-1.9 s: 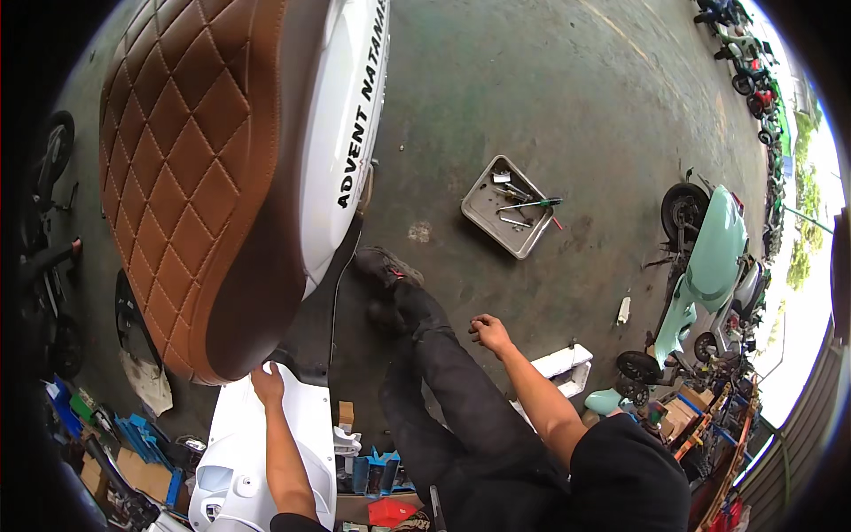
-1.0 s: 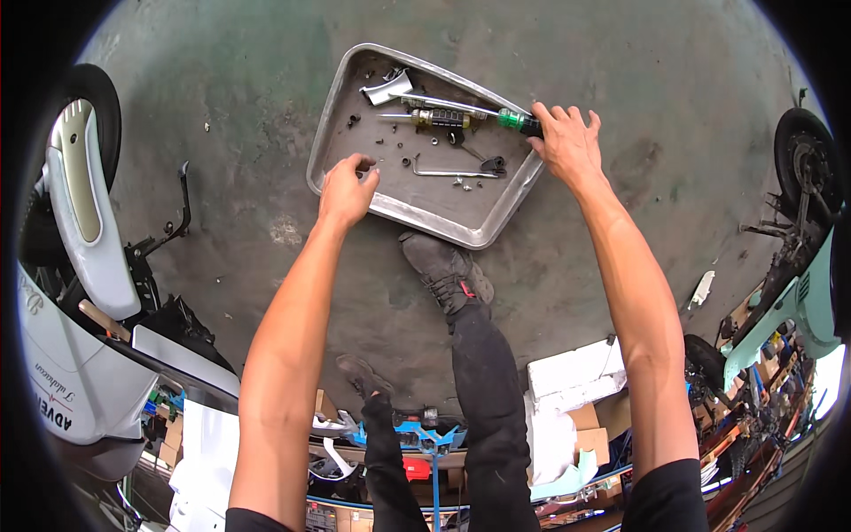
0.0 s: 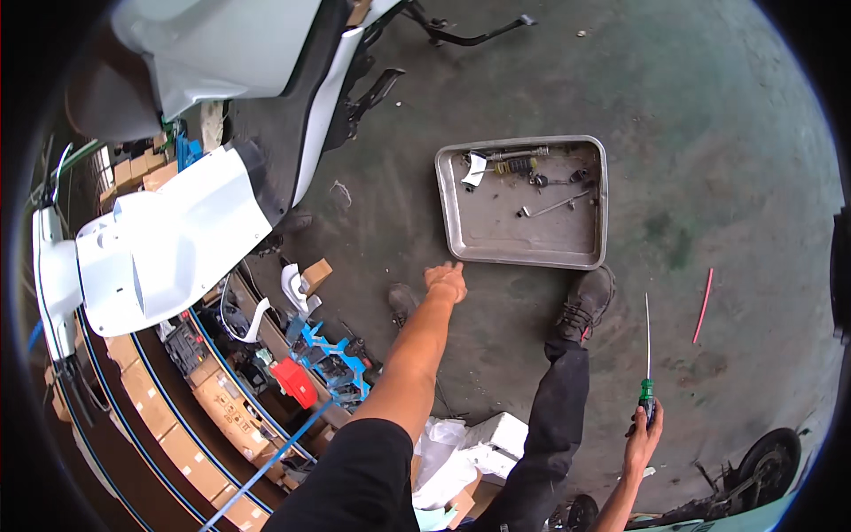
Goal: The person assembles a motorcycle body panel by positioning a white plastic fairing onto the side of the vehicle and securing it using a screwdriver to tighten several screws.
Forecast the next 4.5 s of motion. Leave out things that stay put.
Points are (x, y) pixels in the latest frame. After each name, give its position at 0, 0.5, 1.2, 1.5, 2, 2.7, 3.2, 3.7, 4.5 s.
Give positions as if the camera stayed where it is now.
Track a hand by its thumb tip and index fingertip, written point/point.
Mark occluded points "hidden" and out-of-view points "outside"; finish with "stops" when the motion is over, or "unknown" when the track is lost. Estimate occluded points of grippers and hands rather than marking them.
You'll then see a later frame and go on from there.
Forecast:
metal parts tray: (523, 202) (447, 221) stops
green-handled screwdriver: (648, 375) (555, 359) (286, 382) (276, 394) (313, 339) (325, 300) (268, 305) (253, 284) (268, 285)
white plastic headlight fairing: (295, 289) (295, 289) (295, 289) (295, 289) (295, 289) (300, 280) (248, 307) (257, 298) (270, 302)
small brown cardboard box: (315, 275) (315, 275) (315, 275) (315, 275) (315, 275) (315, 271) (251, 295) (254, 291) (262, 289)
left hand: (453, 294)/(451, 275) (384, 442)/(383, 440) (273, 411)/(288, 401) (260, 401)/(272, 390) (299, 331)/(305, 330) (312, 296)/(318, 297) (254, 308)/(264, 308) (244, 292)/(254, 287) (261, 293)/(263, 288)
right hand: (640, 407)/(648, 397) (570, 397)/(577, 391) (272, 397)/(275, 379) (254, 405)/(261, 390) (305, 287)/(333, 288) (320, 254)/(328, 259) (228, 272)/(239, 272) (228, 273)/(235, 272) (250, 281)/(255, 274)

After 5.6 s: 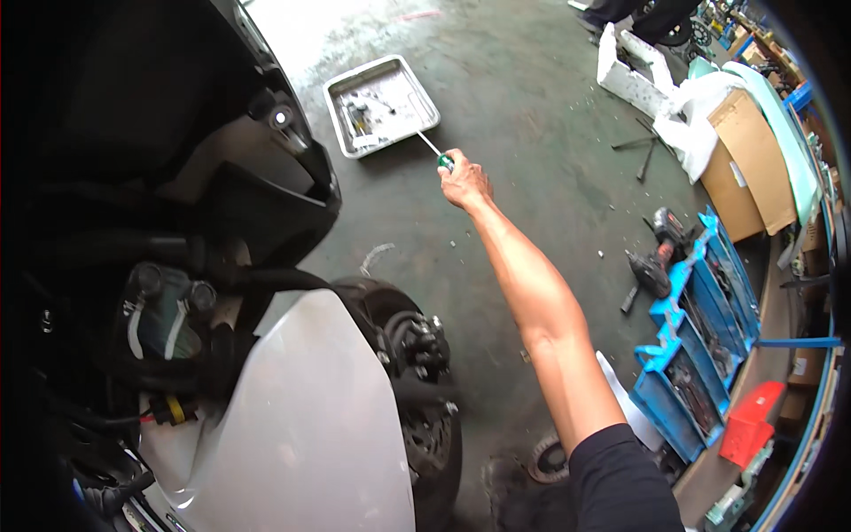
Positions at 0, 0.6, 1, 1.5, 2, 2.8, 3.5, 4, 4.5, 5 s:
metal parts tray: (382, 106) (403, 106) (441, 135) (525, 267) (556, 343) (556, 343) (556, 343) (556, 343) hidden hidden
green-handled screwdriver: (440, 156) (434, 133) (472, 183) (590, 351) (589, 457) (576, 462) (580, 455) (533, 480) (452, 492) (391, 467)
small dark screw: hidden hidden hidden hidden hidden hidden hidden hidden (339, 408) (283, 399)
left hand: outside outside outside outside outside (545, 421)/(548, 404) (550, 397)/(535, 396) (461, 476)/(454, 473) (332, 407)/(348, 408) (271, 399)/(286, 399)
right hand: (439, 170)/(448, 158) (434, 158)/(432, 151) (490, 185)/(486, 185) (609, 366)/(599, 352) (596, 478)/(600, 459) (580, 483)/(586, 467) (584, 478)/(588, 462) (581, 494)/(579, 478) (480, 520)/(481, 488) (418, 511)/(420, 474)

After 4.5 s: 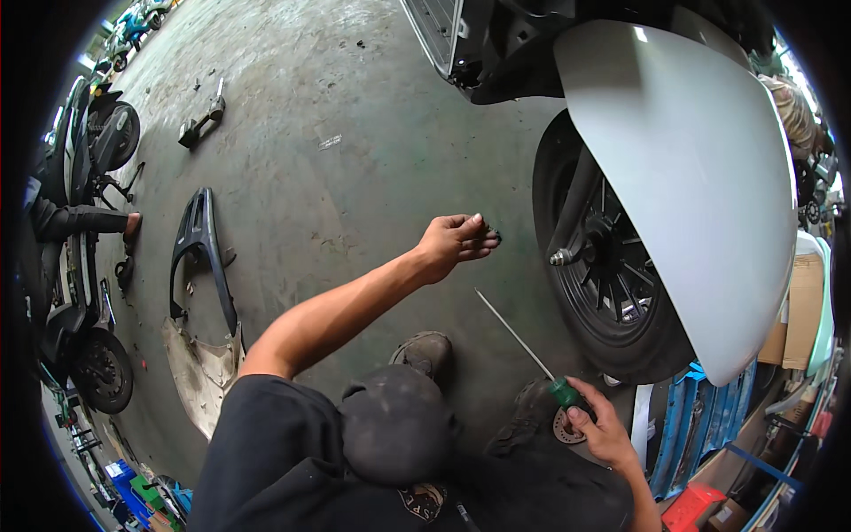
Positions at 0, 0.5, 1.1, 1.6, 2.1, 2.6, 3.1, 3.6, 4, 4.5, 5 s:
green-handled screwdriver: (545, 371) (547, 292) (518, 278) (504, 253) (503, 234) (508, 230) (498, 212) (495, 199) (490, 210) (479, 209) (476, 210)
small dark screw: (483, 223) (465, 164) (452, 169) (457, 133) (464, 94) (469, 88) hidden hidden hidden hidden hidden
left hand: (482, 215)/(486, 230) (450, 156)/(465, 167) (441, 158)/(456, 166) (450, 126)/(468, 135) (460, 90)/(456, 56) (468, 77)/(462, 60) (465, 76)/(460, 64) (468, 77)/(463, 65) (465, 75)/(460, 65) stops
right hand: (569, 411)/(570, 381) (562, 351)/(568, 316) (530, 325)/(543, 297) (518, 301)/(522, 274) (505, 283)/(516, 254) (509, 278)/(522, 249) (496, 261)/(516, 236) (490, 250)/(518, 223) (487, 251)/(503, 233) (490, 250)/(487, 238) (494, 251)/(483, 244)

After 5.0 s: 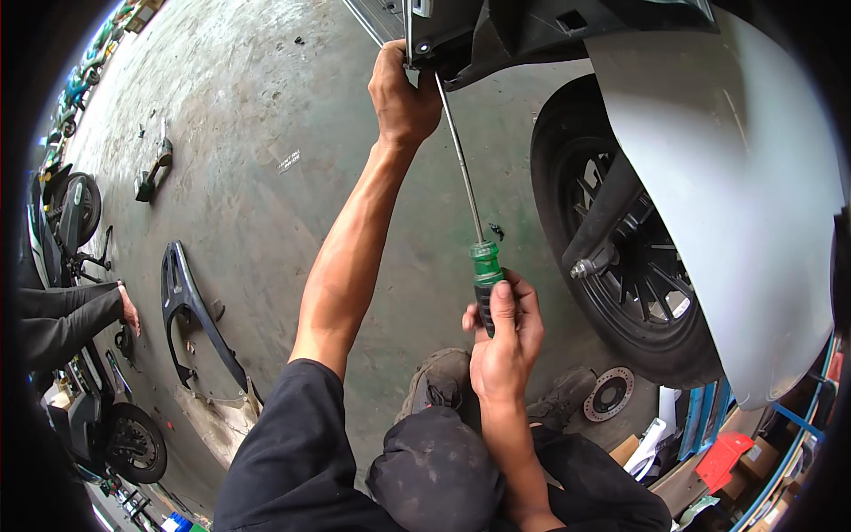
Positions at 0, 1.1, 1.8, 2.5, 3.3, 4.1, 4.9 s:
right hand: (510, 280)/(493, 269) (475, 280)/(505, 255) (495, 272)/(502, 244) (514, 271)/(479, 263) (480, 277)/(487, 247) (474, 279)/(484, 252) (507, 266)/(476, 254)

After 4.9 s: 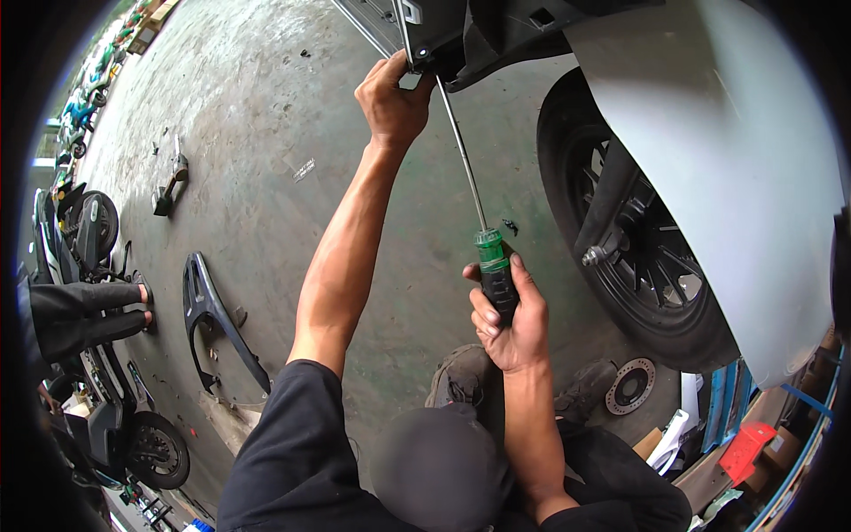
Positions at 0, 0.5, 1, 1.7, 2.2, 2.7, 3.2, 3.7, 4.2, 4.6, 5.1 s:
green-handled screwdriver: (483, 219) (488, 225) (494, 220) (505, 213) (477, 223) (483, 217) (500, 211) (494, 214) stops
right hand: (520, 256)/(488, 247) (483, 284)/(507, 250) unknown

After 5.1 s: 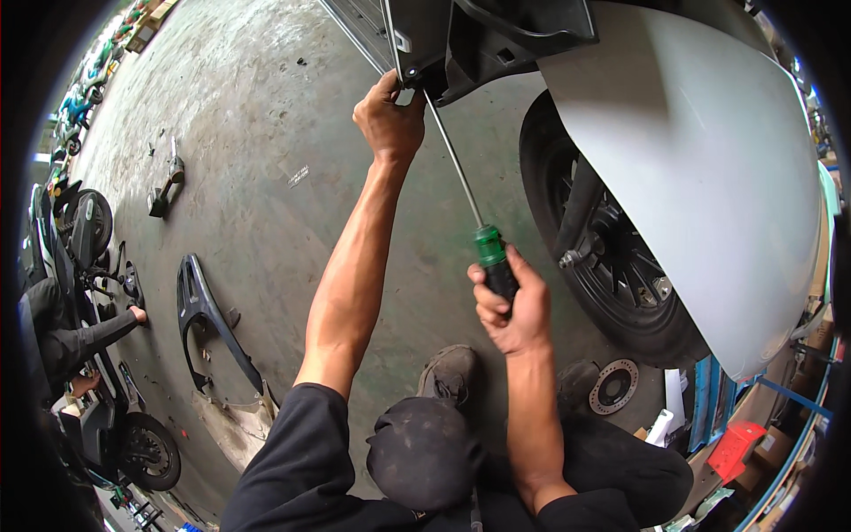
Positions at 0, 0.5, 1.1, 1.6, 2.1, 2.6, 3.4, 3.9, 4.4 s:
left hand: (419, 89)/(408, 70) (423, 88)/(412, 69) (426, 86)/(431, 71) (429, 84)/(437, 72) (433, 82)/(439, 70) (434, 83)/(439, 72) (439, 81)/(440, 73) (436, 81)/(439, 75) (420, 92)/(428, 80)
right hand: (514, 247)/(483, 248) (480, 260)/(502, 239) (483, 258)/(507, 233) (513, 243)/(492, 239) (519, 245)/(497, 235) (484, 256)/(505, 233) (520, 246)/(499, 229) (491, 246)/(500, 215) (509, 233)/(489, 214)

